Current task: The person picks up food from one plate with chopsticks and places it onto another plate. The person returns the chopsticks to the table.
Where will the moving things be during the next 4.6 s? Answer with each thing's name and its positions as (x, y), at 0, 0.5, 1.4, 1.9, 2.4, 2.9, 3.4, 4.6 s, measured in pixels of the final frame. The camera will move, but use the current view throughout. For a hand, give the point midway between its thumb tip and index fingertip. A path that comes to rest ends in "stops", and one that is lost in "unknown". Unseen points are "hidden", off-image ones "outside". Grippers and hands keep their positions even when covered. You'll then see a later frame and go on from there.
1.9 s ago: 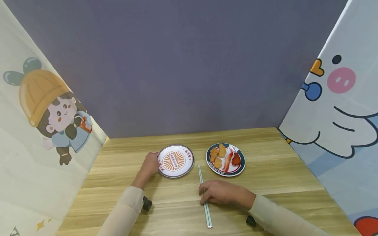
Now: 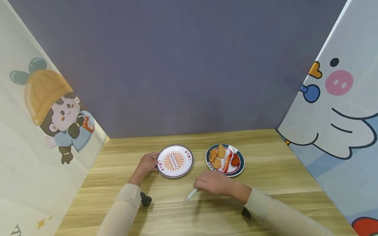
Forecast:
pair of pale green chopsticks: (196, 189) (201, 173) (201, 175) (202, 178) (204, 173) (210, 166) (221, 154) (233, 147)
right hand: (197, 191) (201, 175) (200, 180) (200, 186) (197, 179) (203, 169) (215, 152) (231, 143)

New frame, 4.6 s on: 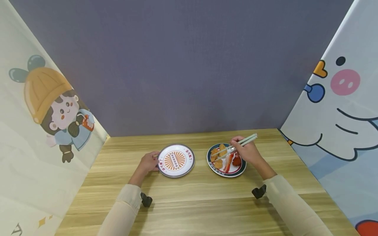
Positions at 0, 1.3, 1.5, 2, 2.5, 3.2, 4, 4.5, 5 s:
pair of pale green chopsticks: (235, 147) (236, 150) (237, 151) (239, 150) (238, 148) (228, 148) (215, 154) (215, 155) (219, 153)
orange-brown fried chicken wing: (215, 155) (215, 155) (216, 155) (216, 154) (211, 151) (201, 151) (190, 157) (185, 162) (184, 164)
right hand: (233, 143) (236, 147) (237, 148) (239, 146) (237, 144) (226, 145) (213, 151) (212, 152) (218, 149)

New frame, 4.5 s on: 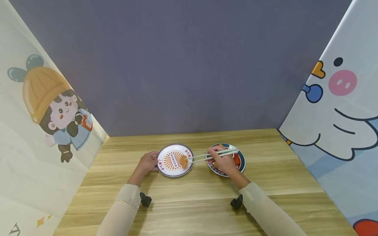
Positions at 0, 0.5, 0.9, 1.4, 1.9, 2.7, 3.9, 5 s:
pair of pale green chopsticks: (213, 155) (218, 153) (224, 151) (233, 150) (242, 147) (236, 146) (231, 149) (224, 145)
small golden chicken nugget: (218, 164) (218, 164) (218, 164) (218, 164) (218, 164) (218, 164) (216, 161) (200, 154)
right hand: (211, 152) (216, 149) (224, 147) (233, 145) (241, 142) (235, 143) (227, 149) (223, 143)

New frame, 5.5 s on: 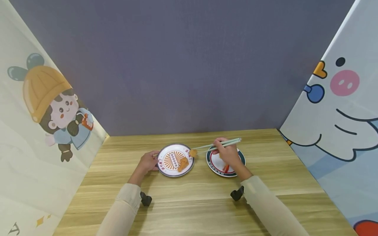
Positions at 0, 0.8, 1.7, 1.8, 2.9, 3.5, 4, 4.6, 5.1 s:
pair of pale green chopsticks: (217, 145) (209, 147) (215, 147) (218, 147) (243, 145) (250, 147) (248, 148) stops
small golden chicken nugget: (193, 153) (187, 154) (183, 154) stops
right hand: (215, 143) (207, 145) (213, 144) (216, 144) (243, 141) (252, 141) (251, 142) stops

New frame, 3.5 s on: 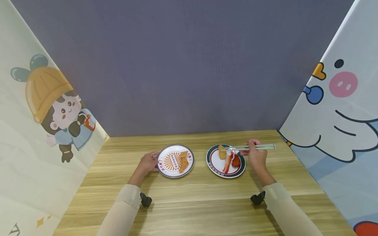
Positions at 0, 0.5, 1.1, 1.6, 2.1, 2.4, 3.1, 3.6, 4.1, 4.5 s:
pair of pale green chopsticks: (249, 147) (248, 149) (244, 150) (245, 150) (245, 149) (243, 149) (234, 148) (227, 148) (221, 149) (215, 149)
golden fried drumstick: (222, 152) (222, 152) (221, 153) (221, 153) (219, 151) (218, 151) (211, 151) (203, 153) (195, 153) (188, 155)
right hand: (251, 142) (251, 143) (247, 145) (249, 146) (248, 144) (246, 144) (238, 143) (229, 144) (224, 144) (218, 145)

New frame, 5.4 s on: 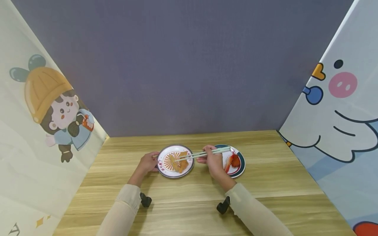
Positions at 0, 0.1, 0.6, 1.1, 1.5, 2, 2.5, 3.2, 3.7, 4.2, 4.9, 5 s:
pair of pale green chopsticks: (203, 153) (204, 153) (210, 152) (216, 152) (225, 150) (236, 150) (243, 152) (251, 150) (253, 148) (251, 148) (247, 149) (245, 151)
golden fried drumstick: (174, 162) (166, 163) stops
right hand: (206, 149) (207, 148) (213, 148) (219, 147) (228, 145) (238, 144) (245, 145) (249, 143) (252, 140) (249, 141) (245, 148) (244, 149)

